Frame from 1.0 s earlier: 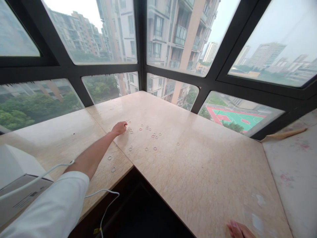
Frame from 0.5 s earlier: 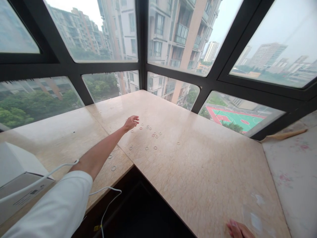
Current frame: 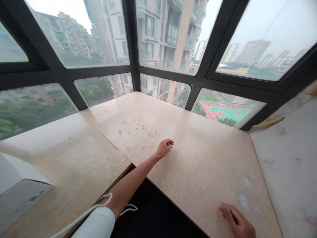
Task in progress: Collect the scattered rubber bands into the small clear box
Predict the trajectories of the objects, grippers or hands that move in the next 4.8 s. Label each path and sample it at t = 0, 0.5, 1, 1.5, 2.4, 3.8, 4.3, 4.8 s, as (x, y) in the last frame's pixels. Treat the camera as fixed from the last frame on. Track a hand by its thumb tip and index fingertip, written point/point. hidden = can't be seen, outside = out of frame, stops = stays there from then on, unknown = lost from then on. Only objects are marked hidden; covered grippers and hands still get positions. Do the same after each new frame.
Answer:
dark green rubber band: (112, 169) (112, 169) (112, 169) (112, 169) (117, 163) (132, 146) stops
left hand: (170, 146)/(175, 143) (187, 163)/(191, 162) (189, 164)/(192, 164) (184, 175)/(189, 175) (117, 166)/(119, 157) (120, 124)/(121, 124) (122, 127)/(122, 126) (129, 147)/(131, 148)
right hand: (223, 207)/(221, 207) (229, 205)/(223, 210) (231, 207)/(224, 212) (228, 210)/(223, 213) (223, 211)/(221, 210) unknown

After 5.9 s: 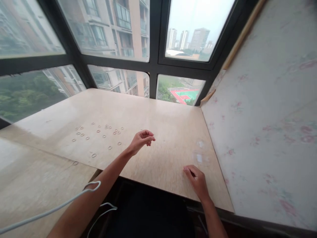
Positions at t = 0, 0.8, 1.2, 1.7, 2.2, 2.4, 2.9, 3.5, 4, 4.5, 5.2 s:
dark green rubber band: (154, 139) (195, 153) hidden hidden hidden hidden hidden hidden hidden hidden hidden
dark green rubber band: (94, 155) (94, 155) (94, 155) (94, 155) (94, 155) (94, 155) (105, 154) (152, 144) (203, 150) hidden hidden
left hand: (153, 138)/(152, 137) (196, 152)/(197, 150) (178, 152)/(178, 152) (153, 157)/(155, 161) (153, 153)/(154, 156) (154, 155)/(156, 157) (155, 154)/(158, 156) (154, 155)/(158, 156) (155, 153)/(158, 154) (155, 153)/(158, 153) (109, 139)/(110, 135)
right hand: (186, 168)/(184, 172) (189, 168)/(186, 173) (189, 168)/(186, 171) (181, 165)/(178, 164) (110, 147)/(110, 146) (89, 160)/(88, 154) (103, 155)/(104, 157) (152, 143)/(151, 144) (203, 151)/(203, 151) (200, 164)/(199, 162) (200, 166)/(203, 181)

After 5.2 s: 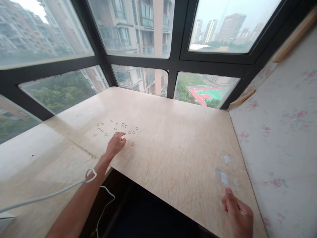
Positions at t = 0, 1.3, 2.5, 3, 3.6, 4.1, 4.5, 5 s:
dark green rubber band: hidden (158, 136) (220, 169) (220, 169) hidden hidden hidden hidden
left hand: (124, 138)/(125, 134) (159, 137)/(158, 135) (222, 157)/(219, 160) (201, 148)/(198, 154) (160, 159)/(160, 161) (143, 174)/(137, 178) (146, 175)/(138, 179) (148, 176)/(141, 180)
right hand: (225, 191)/(228, 210) (215, 190)/(220, 205) (214, 189)/(218, 206) (213, 189)/(218, 206) (196, 185)/(202, 201) (146, 134)/(155, 145) (114, 128)/(120, 132) (123, 132)/(125, 133)

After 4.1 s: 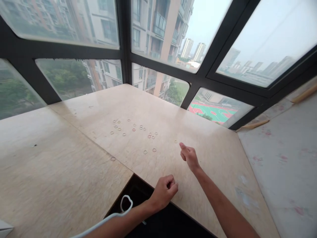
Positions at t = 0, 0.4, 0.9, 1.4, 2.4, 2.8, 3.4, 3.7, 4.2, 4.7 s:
green rubber band: (141, 128) (141, 128) (143, 133) (147, 139) (261, 194) (261, 191) (234, 175) (228, 171) (263, 190) (249, 190)
left hand: (176, 185)/(170, 189) (176, 187)/(170, 190) (178, 188)/(173, 192) (181, 188)/(173, 193) (184, 189)/(175, 196) (186, 189)/(178, 196) (187, 187)/(179, 195) (187, 186)/(179, 195) (188, 187)/(181, 196) (189, 187)/(181, 197)
right hand: (181, 143)/(188, 155) (141, 130)/(145, 135) (144, 135)/(144, 135) (150, 144)/(149, 142) (263, 194)/(260, 196) (264, 194)/(257, 190) (237, 178)/(234, 176) (232, 175)/(229, 175) (265, 191)/(262, 191) (258, 200)/(250, 197)

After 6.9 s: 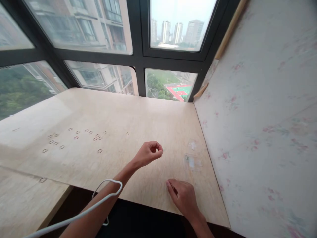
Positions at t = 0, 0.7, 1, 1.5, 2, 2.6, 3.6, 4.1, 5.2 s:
green rubber band: (162, 154) (188, 156) (189, 159) stops
dark green rubber band: (105, 133) (105, 133) (105, 133) (105, 133) (105, 133) (105, 133) (132, 143) (185, 156) hidden
left hand: (162, 153)/(161, 154) (187, 155)/(187, 157) (187, 152)/(187, 154) (160, 157)/(162, 157) (129, 176)/(129, 182) (120, 187)/(117, 188) (118, 182)/(120, 184) (119, 181)/(124, 179) (95, 172)/(97, 167)
right hand: (169, 183)/(169, 188) (172, 181)/(172, 191) (172, 181)/(172, 190) (170, 183)/(169, 188) (158, 175)/(160, 179) (104, 136)/(104, 131) (130, 145)/(131, 144) (183, 157)/(186, 158) (170, 177)/(170, 175)

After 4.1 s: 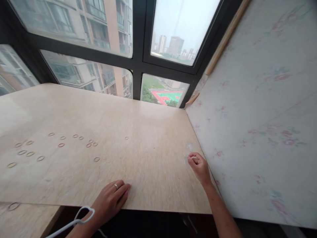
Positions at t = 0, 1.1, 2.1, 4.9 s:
left hand: (127, 190)/(131, 188) (98, 184)/(98, 177) (88, 159)/(78, 154) (42, 157)/(41, 159)
right hand: (188, 158)/(189, 159) (177, 178)/(175, 177) (175, 181)/(173, 179) (175, 183)/(173, 179)

